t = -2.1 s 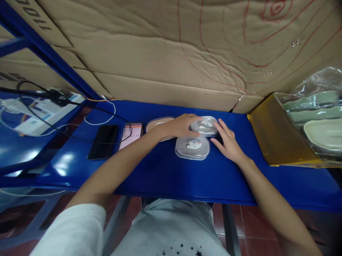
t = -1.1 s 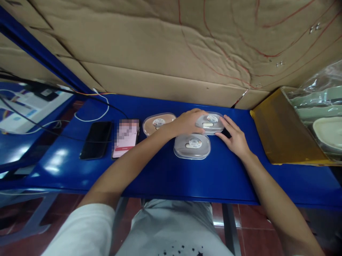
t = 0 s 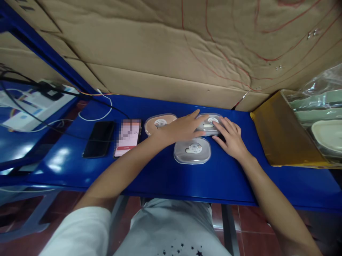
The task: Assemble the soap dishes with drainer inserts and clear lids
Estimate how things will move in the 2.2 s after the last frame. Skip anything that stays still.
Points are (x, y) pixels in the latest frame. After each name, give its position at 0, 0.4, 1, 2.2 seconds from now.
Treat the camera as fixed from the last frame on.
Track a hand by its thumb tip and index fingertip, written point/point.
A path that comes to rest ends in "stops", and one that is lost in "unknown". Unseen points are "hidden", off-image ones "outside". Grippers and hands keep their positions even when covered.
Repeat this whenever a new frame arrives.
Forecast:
peach drainer insert: (159, 124) (159, 124) (163, 127) (159, 109)
grey drainer insert: (210, 124) (224, 129) (219, 124) (219, 124)
grey drainer insert: (192, 151) (201, 141) (191, 115) (191, 115)
clear lid with sticker: (160, 122) (160, 122) (162, 124) (159, 107)
clear lid with sticker: (211, 122) (225, 127) (221, 122) (221, 122)
clear lid with sticker: (193, 149) (201, 139) (192, 112) (192, 112)
cream soap dish base: hidden (163, 128) (163, 127) (159, 111)
cream soap dish base: (208, 126) (223, 131) (219, 126) (219, 126)
left hand: (204, 136)/(208, 119) (200, 152)/(211, 135) (178, 151)/(181, 135) (176, 139)/(178, 132)
right hand: (214, 137)/(213, 123) (230, 127)/(231, 126) (222, 134)/(225, 121) (229, 131)/(231, 119)

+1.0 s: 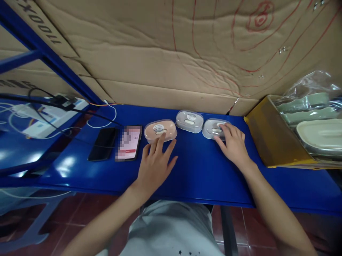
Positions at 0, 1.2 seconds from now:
peach drainer insert: (160, 131) (158, 116)
clear lid with sticker: (160, 129) (158, 114)
cream soap dish base: (161, 132) (158, 118)
left hand: (175, 154)/(177, 139) (173, 143)/(175, 137)
right hand: (215, 137)/(219, 125) (222, 134)/(224, 123)

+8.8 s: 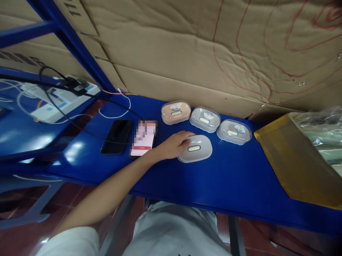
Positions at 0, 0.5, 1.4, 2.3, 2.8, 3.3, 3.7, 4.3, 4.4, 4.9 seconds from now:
grey drainer insert: (194, 149) (193, 147) (187, 141) (190, 141) (190, 141) (190, 141) (190, 141) (184, 146) (183, 146) (186, 151)
grey drainer insert: hidden (249, 147) (220, 149) (219, 159) (219, 159) (219, 159) (224, 153) (223, 147) (223, 147) (228, 151)
clear lid with sticker: hidden hidden hidden hidden (213, 158) (197, 131) (201, 136) (192, 133) (192, 133) (198, 136)
clear lid with sticker: hidden (248, 143) (221, 147) (234, 147) (223, 164) (220, 156) (223, 151) (224, 145) (225, 145) (234, 146)
cream soap dish base: (194, 149) (193, 147) (187, 142) (189, 143) (189, 143) (189, 143) (189, 143) (182, 146) (182, 146) (186, 153)
cream soap dish base: hidden (245, 152) (220, 151) (219, 160) (219, 160) (219, 160) (224, 155) (223, 149) (223, 149) (227, 153)
left hand: (191, 140)/(197, 137) (189, 139)/(195, 135) (183, 134)/(188, 129) (199, 142)/(202, 129) (200, 149)/(213, 141) (177, 127)/(189, 122) (177, 135)/(192, 130) (189, 149)/(183, 126) (188, 152)/(185, 128) (195, 146)/(194, 127)

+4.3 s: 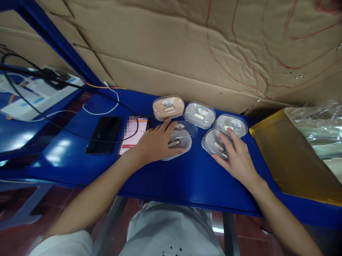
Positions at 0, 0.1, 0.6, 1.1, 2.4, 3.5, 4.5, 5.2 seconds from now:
peach drainer insert: (169, 108) (169, 108) (169, 108) (169, 108) (169, 108) (169, 108) (179, 93) (202, 115)
grey drainer insert: (175, 144) (175, 144) (178, 149) (178, 149) (191, 136) (182, 141) stops
grey drainer insert: (217, 144) (216, 144) (222, 149) (222, 148) (234, 141) (245, 150) stops
clear lid with sticker: (169, 105) (169, 105) (169, 105) (169, 105) (169, 105) (176, 100) (161, 103) (163, 107)
clear lid with sticker: (182, 130) (182, 131) (190, 134) (192, 135) stops
clear lid with sticker: (219, 142) (219, 141) (228, 143) (268, 149) stops
cream soap dish base: (175, 144) (174, 144) (178, 152) (178, 151) (193, 168) stops
cream soap dish base: (217, 146) (217, 146) (221, 150) (221, 150) (228, 161) stops
left hand: (182, 147)/(176, 123) (182, 150)/(178, 125) (189, 144)/(188, 123) (180, 137)/(177, 130) (188, 140)/(187, 139) (178, 104)/(172, 97) (163, 110)/(154, 99) (191, 129)/(192, 116)
right hand: (213, 154)/(219, 133) (213, 154)/(216, 135) (225, 148)/(224, 136) (222, 154)/(215, 150) (230, 147)/(229, 142) (192, 128)/(186, 115) (183, 89)/(181, 101) (205, 128)/(207, 119)

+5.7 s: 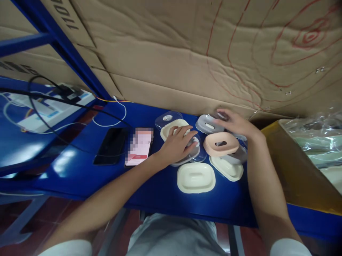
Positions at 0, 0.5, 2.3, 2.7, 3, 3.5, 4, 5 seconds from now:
peach drainer insert: (221, 144) (221, 144) (221, 144) (221, 144) (221, 144) (221, 144) (221, 144) (225, 150)
grey drainer insert: (245, 133) (245, 133) (245, 133) (245, 133) (245, 133) (235, 132) (243, 133) (258, 134)
grey drainer insert: (209, 124) (209, 124) (200, 123) stops
grey drainer insert: (236, 154) (236, 154) (236, 154) (236, 154) (236, 154) (236, 154) (236, 154) (227, 171)
clear lid with sticker: (243, 129) (243, 129) (243, 129) (239, 125) (242, 119) (252, 124) stops
left hand: (196, 142)/(197, 134) (194, 142)/(197, 136) (180, 141)/(192, 134) (181, 141)/(193, 135) (182, 141)/(193, 135) (181, 141)/(194, 136) (182, 142)/(194, 137) (188, 198)/(198, 169)
right hand: (214, 121)/(216, 111) (202, 129)/(206, 127) (247, 131)/(240, 120) (236, 134)/(236, 119) (247, 119)/(244, 113) (231, 141)/(229, 130) unknown

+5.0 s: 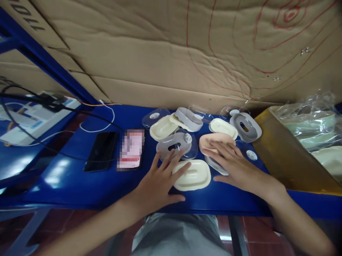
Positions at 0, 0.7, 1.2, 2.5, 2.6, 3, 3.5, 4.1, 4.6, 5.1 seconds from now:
peach drainer insert: (215, 144) (230, 125) stops
grey drainer insert: (174, 146) (174, 146) (174, 146) (185, 150) (185, 151) (173, 148) (174, 148) (174, 148) (174, 150) (184, 162)
grey drainer insert: (218, 164) (222, 137) (236, 140) stops
cream soap dish base: (191, 175) (205, 177) (216, 161) (214, 135) (214, 135) (211, 143) (203, 178) (172, 189) (177, 183) (176, 182)
left hand: (184, 195)/(191, 165) (198, 189)/(203, 176) (211, 175)/(214, 160) (175, 163)/(177, 154) (176, 165)/(177, 155) (164, 164)/(166, 158) (174, 205)/(169, 173) (166, 204)/(167, 182) (172, 198)/(172, 175) (171, 197)/(165, 168)
right hand: (214, 173)/(202, 149) (233, 145)/(222, 132) (237, 145)/(231, 139) (207, 158)/(203, 143) (206, 160)/(199, 149) (210, 154)/(208, 141) (209, 193)/(202, 174) (189, 168)/(184, 153) (189, 163)/(177, 157) (189, 173)/(185, 169)

